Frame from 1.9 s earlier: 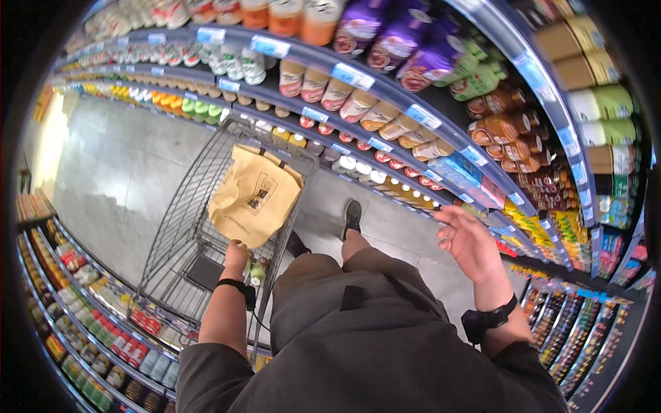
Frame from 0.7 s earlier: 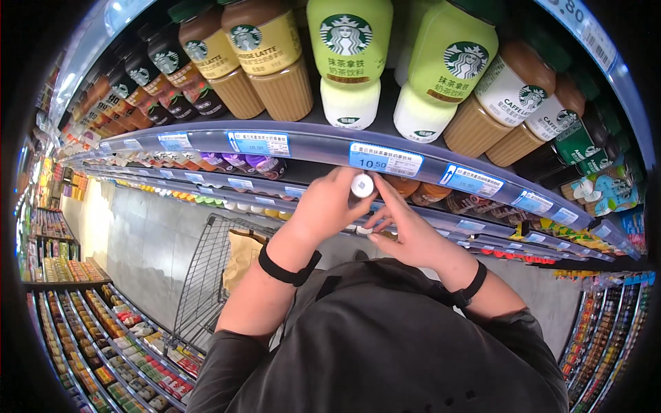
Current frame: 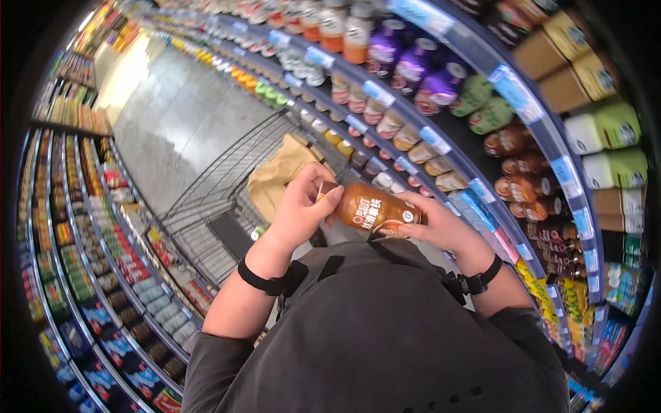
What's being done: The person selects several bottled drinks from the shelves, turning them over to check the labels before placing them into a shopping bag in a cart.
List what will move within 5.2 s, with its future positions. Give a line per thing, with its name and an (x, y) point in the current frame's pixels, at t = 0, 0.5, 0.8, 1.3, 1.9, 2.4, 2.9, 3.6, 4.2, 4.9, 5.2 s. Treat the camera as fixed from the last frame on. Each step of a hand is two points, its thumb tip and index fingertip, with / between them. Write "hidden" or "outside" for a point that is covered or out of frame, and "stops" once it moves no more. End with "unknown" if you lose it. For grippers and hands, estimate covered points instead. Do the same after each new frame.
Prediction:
brown latte bottle with white cap: (374, 209) (245, 232) (262, 233) (281, 236) stops
brown latte bottle with white cap: (525, 188) (525, 188) (525, 188) (525, 188) (525, 188) (525, 188) (522, 205) (403, 203) (266, 199) (271, 227) (272, 225)
left hand: (340, 192)/(333, 185) (240, 229)/(235, 230) (259, 230)/(254, 233) (280, 240)/(278, 243) (274, 215)/(273, 215) (468, 176)/(469, 168) (516, 209)/(524, 192) (401, 171)/(389, 167) (253, 197)/(247, 198) (270, 222)/(258, 225) (269, 227)/(266, 233)
right hand: (398, 230)/(389, 204) (345, 223)/(333, 212) (363, 235)/(355, 221) (397, 280)/(392, 266) (447, 247)/(444, 230) (512, 230)/(543, 203) (504, 230)/(525, 199) (412, 234)/(399, 212) (337, 200)/(326, 193) (397, 260)/(393, 254) (423, 256)/(415, 252)

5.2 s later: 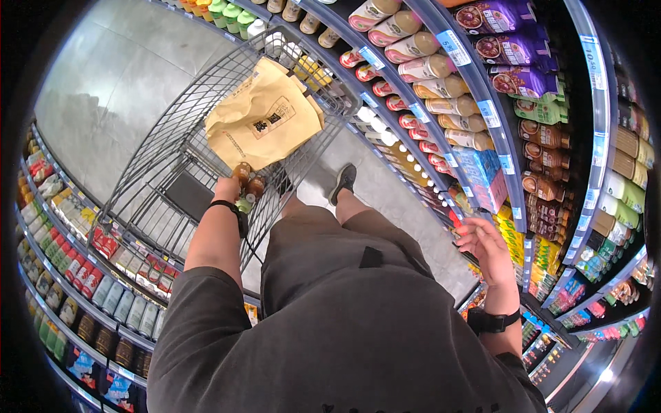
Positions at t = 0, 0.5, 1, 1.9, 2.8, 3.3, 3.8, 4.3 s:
brown latte bottle with white cap: (544, 187) (544, 187) (544, 187) (539, 200) (211, 191) (219, 183) (221, 177) hidden
left hand: (238, 177)/(233, 185) (262, 145)/(260, 146) (520, 167)/(526, 166) (536, 201)/(544, 183) (213, 191)/(198, 192) (219, 186)/(212, 180) (221, 181)/(217, 183) (271, 152)/(269, 147)
right hand: (477, 230)/(463, 223) (504, 197)/(504, 183) (525, 218)/(534, 204) (516, 216)/(520, 186) (418, 167)/(411, 144) (462, 209)/(456, 196) (479, 207)/(473, 198) (506, 201)/(506, 192)

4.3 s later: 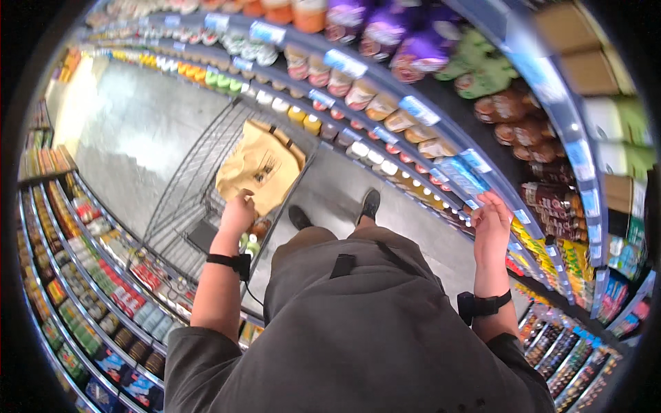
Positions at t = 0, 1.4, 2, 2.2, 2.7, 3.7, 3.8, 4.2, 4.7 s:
dark coffee bottle with orange cap: hidden (538, 217) (384, 227) (299, 233) (224, 211) (243, 214) stops
left hand: (251, 200)/(251, 196) (541, 228)/(554, 214) (364, 251)/(364, 226) (283, 243)/(274, 229) (218, 213)/(213, 214) (238, 217)/(236, 216) (247, 208)/(247, 207) (448, 177)/(450, 172) (550, 206)/(551, 200)
right hand: (488, 205)/(486, 194) (533, 228)/(551, 200) (418, 237)/(396, 207) (394, 212)/(370, 201) (387, 239)/(364, 221) (427, 245)/(423, 229) (450, 235)/(449, 217) (536, 237)/(556, 220) (539, 239)/(557, 217)

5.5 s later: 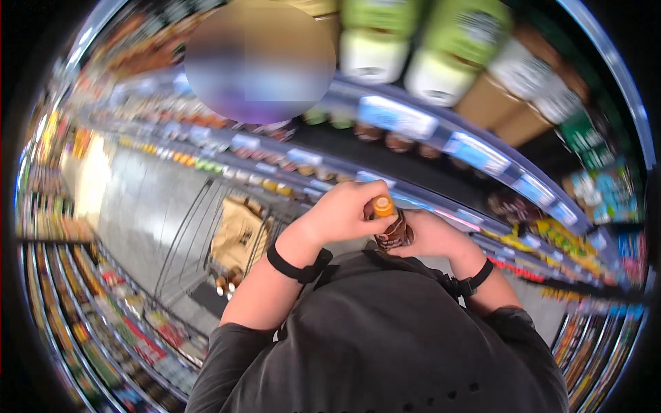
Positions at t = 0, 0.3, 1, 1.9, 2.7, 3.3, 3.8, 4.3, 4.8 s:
dark coffee bottle with orange cap: (390, 224) (273, 256) (212, 281) (224, 276) hidden hidden hidden hidden hidden
dark coffee bottle with orange cap: hidden hidden hidden hidden hidden hidden (491, 257) (349, 255) (202, 277)
left hand: (389, 221)/(382, 206) (250, 248)/(248, 242) (207, 282)/(209, 281) (216, 277)/(215, 280) (341, 214)/(347, 209) (519, 202)/(523, 191) (496, 259)/(506, 243) (324, 251)/(320, 243) (202, 275)/(199, 280)
right hand: (394, 253)/(389, 225) (299, 262)/(288, 241) (275, 250)/(269, 244) (333, 284)/(325, 270) (484, 252)/(506, 224) (499, 240)/(523, 208) (464, 264)/(465, 226) (378, 273)/(367, 249) (292, 249)/(282, 241)

